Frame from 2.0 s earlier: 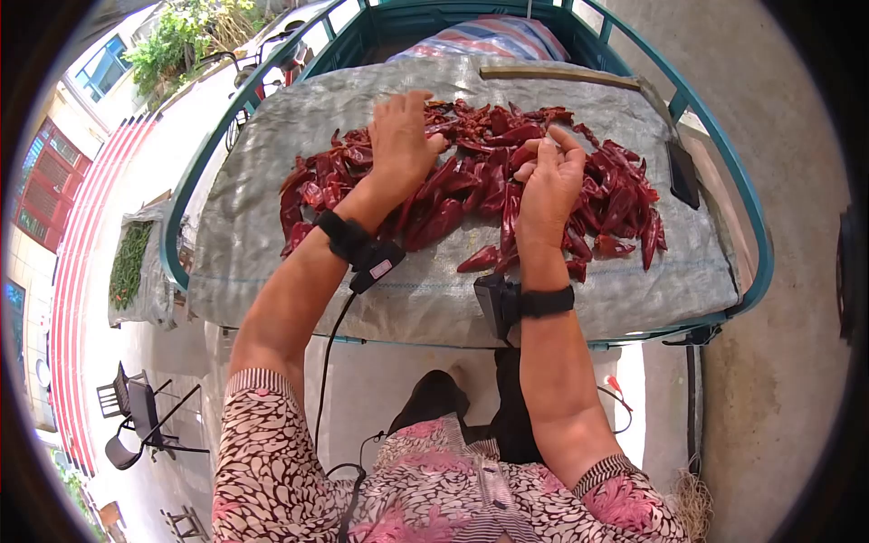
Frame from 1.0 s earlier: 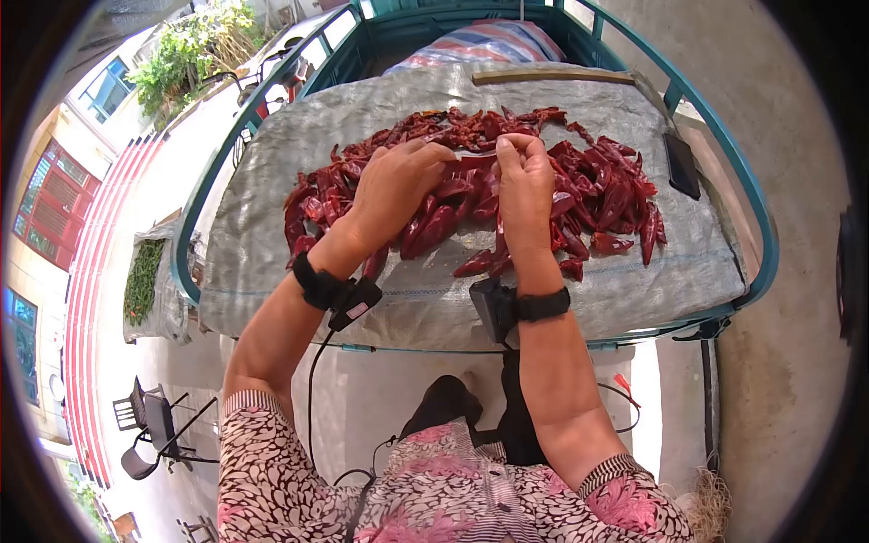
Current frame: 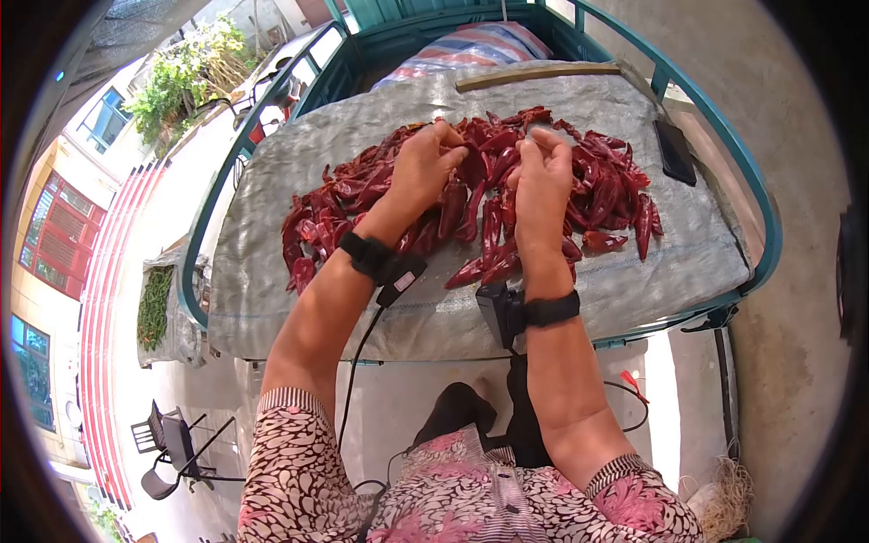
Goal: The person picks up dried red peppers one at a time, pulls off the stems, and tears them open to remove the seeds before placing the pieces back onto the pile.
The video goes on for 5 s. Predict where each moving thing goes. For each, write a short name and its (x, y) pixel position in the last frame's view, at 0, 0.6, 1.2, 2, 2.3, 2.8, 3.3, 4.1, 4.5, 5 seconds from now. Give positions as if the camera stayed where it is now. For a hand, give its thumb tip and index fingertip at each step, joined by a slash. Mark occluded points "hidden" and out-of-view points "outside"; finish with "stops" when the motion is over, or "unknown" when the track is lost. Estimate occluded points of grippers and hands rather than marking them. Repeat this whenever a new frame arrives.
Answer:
dark red dried pepper: (470, 164) (464, 147) hidden hidden hidden hidden hidden hidden hidden hidden
long dried red pepper: (490, 228) (490, 228) (490, 228) (490, 228) (493, 228) (448, 163) hidden hidden hidden hidden
left hand: (462, 152)/(460, 143) (436, 130)/(424, 142) (469, 195)/(477, 176) (464, 198)/(463, 179) (496, 231)/(488, 206) (432, 151)/(422, 155) (506, 213)/(487, 203) (473, 229)/(455, 219) (512, 223)/(490, 215) (514, 203)/(507, 186)
right hand: (526, 138)/(529, 132) (506, 141)/(504, 137) (531, 139)/(531, 130) (527, 138)/(532, 129) (521, 142)/(524, 131) (461, 164)/(465, 165) (563, 132)/(555, 127) (524, 152)/(518, 161) (544, 142)/(538, 142) (517, 154)/(515, 168)

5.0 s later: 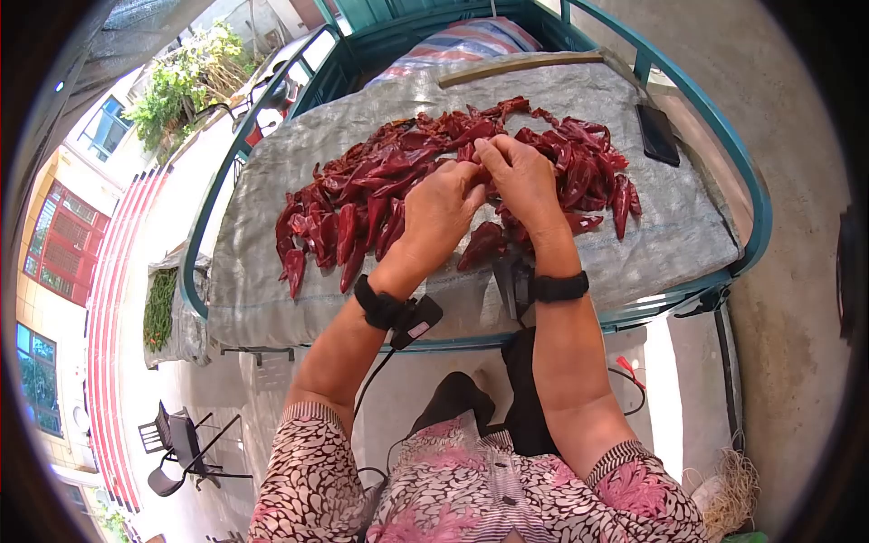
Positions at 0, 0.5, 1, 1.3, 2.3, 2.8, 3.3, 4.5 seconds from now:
broad dried red pepper: (482, 246) (488, 238) (468, 196) (457, 192) hidden hidden hidden hidden
left hand: (482, 187)/(475, 172) (479, 256)/(463, 236) (475, 218)/(457, 202) (456, 200)/(437, 179) (473, 194)/(467, 178) (470, 182)/(472, 166) (495, 198)/(487, 161) (453, 171)/(456, 162)
right hand: (480, 140)/(482, 154) (524, 127)/(516, 127) (467, 158)/(465, 162) (535, 129)/(525, 123) (495, 144)/(490, 143) (535, 192)/(524, 175) (504, 164)/(502, 159) (494, 181)/(482, 166)

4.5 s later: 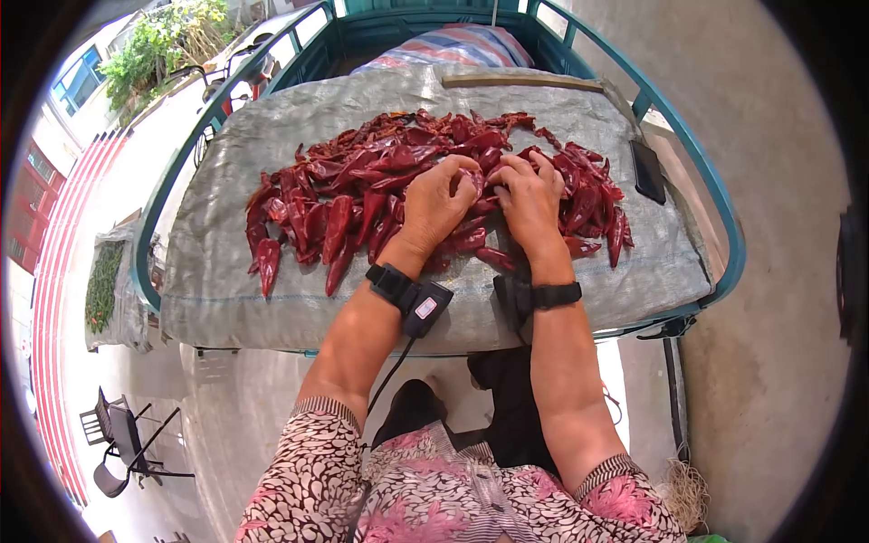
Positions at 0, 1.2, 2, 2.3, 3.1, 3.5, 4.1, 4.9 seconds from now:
wrinkled dried red pepper: hidden hidden (503, 175) (475, 149) (518, 136) (510, 128) hidden hidden
left hand: (469, 178)/(472, 170) (451, 157)/(443, 132) (500, 187)/(509, 164) (468, 165)/(465, 140) (503, 140)/(518, 125) (500, 139)/(505, 119) (523, 182)/(516, 174) (527, 180)/(523, 163)
right hand: (502, 194)/(492, 178) (543, 153)/(543, 143) (535, 159)/(533, 156) (544, 161)/(542, 153) (561, 154)/(568, 152) (577, 153)/(571, 143) (571, 166)/(571, 161) (590, 163)/(592, 154)

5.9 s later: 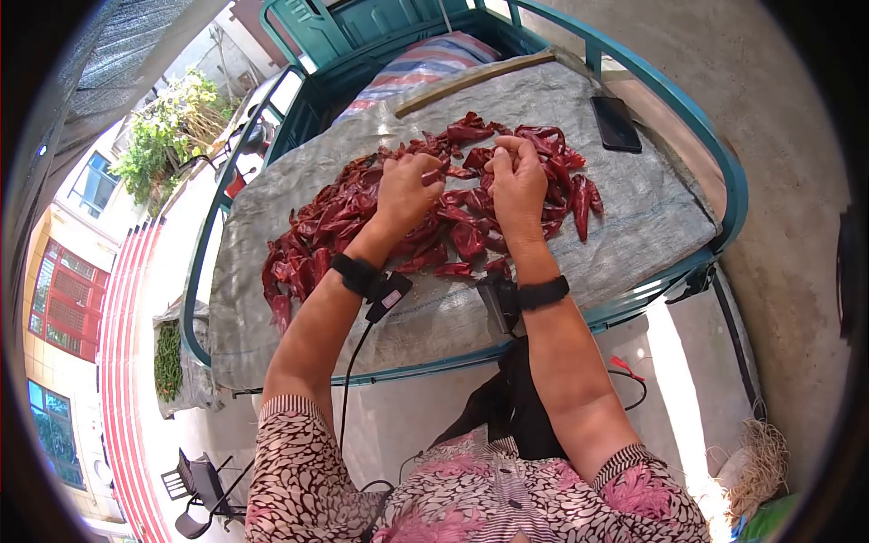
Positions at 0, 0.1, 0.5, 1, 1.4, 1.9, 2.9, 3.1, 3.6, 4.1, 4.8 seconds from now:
wide dried red pepper: hidden hidden hidden hidden hidden (477, 167) (453, 198) (454, 192) hidden hidden hidden
left hand: (440, 186)/(436, 164) (454, 205)/(453, 184) (450, 175)/(446, 165) (430, 175)/(429, 167) (460, 167)/(463, 137) (457, 167)/(459, 153) (430, 200)/(431, 183) (407, 177)/(400, 156) (404, 156)/(398, 146) (492, 166)/(504, 146) (422, 169)/(418, 143)
right hand: (497, 151)/(496, 144) (496, 152)/(495, 145) (490, 152)/(490, 149) (485, 156)/(482, 151) (524, 142)/(528, 128) (509, 148)/(515, 138) (459, 215)/(463, 188) (463, 209)/(465, 184) (485, 188)/(494, 163) (542, 177)/(563, 159) (552, 171)/(557, 161)

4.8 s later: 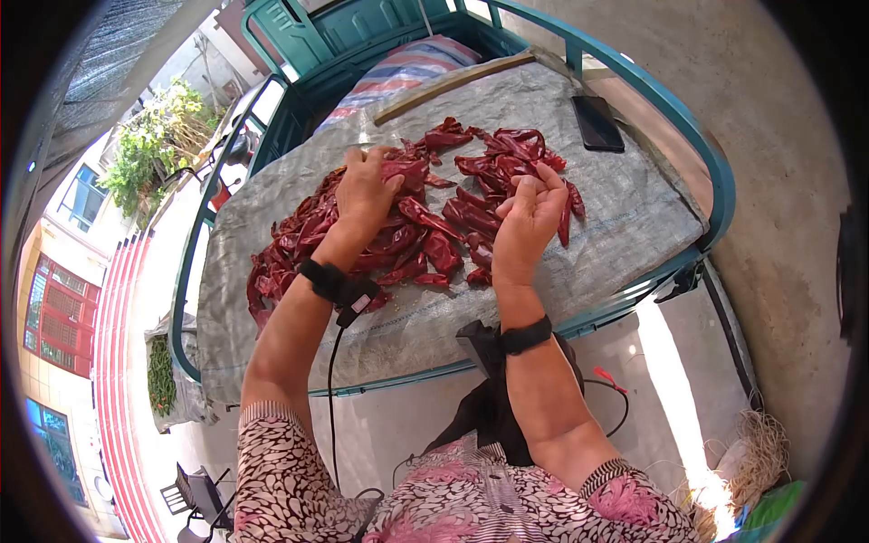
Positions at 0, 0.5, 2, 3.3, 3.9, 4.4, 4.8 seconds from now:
left hand: (399, 178)/(393, 152) (459, 167)/(465, 153) (469, 184)/(477, 170) (375, 195)/(383, 177) (459, 200)/(468, 186) (420, 210)/(426, 185) (466, 255)/(481, 241)
right hand: (530, 177)/(535, 165) (540, 174)/(542, 163) (487, 169)/(482, 174) (542, 175)/(540, 165) (537, 174)/(533, 164) (554, 174)/(550, 163) (569, 174)/(563, 164)

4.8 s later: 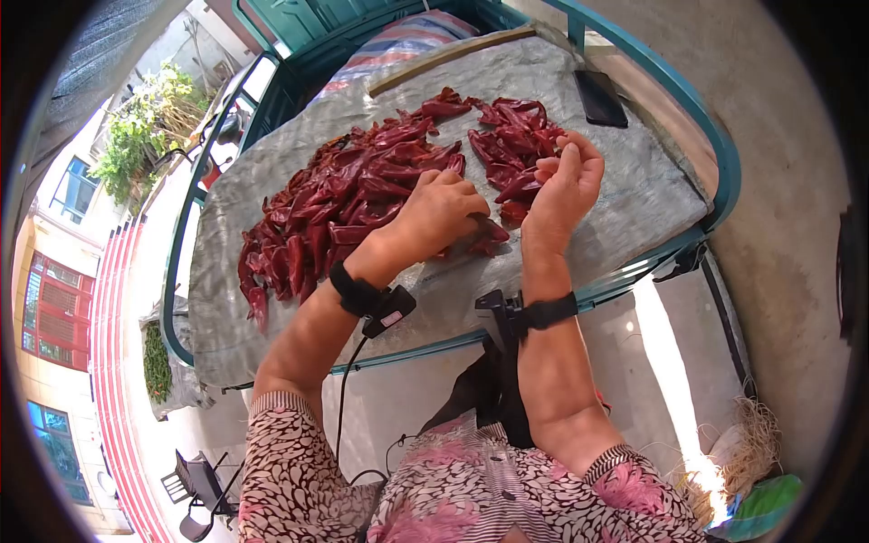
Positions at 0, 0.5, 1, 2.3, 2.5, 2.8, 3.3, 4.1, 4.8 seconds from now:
tapered dried red pepper: hidden hidden hidden (482, 151) (460, 140) (432, 170) hidden hidden hidden
dried red pepper: hidden hidden hidden hidden hidden hidden (502, 182) (445, 192) (565, 168)
left hand: (466, 225)/(482, 211) (463, 216)/(477, 192) (465, 197)/(470, 184) (423, 153)/(428, 150) (422, 149)/(429, 143) (416, 159)/(427, 161) (397, 159)/(371, 133) (433, 176)/(424, 169) (434, 178)/(431, 164)
right hand: (575, 144)/(568, 133) (590, 147)/(586, 137) (573, 143)/(569, 132) (498, 167)/(500, 149) (473, 151)/(480, 141) (450, 164)/(452, 166) (510, 199)/(521, 176) (462, 189)/(461, 175) (556, 181)/(573, 158)

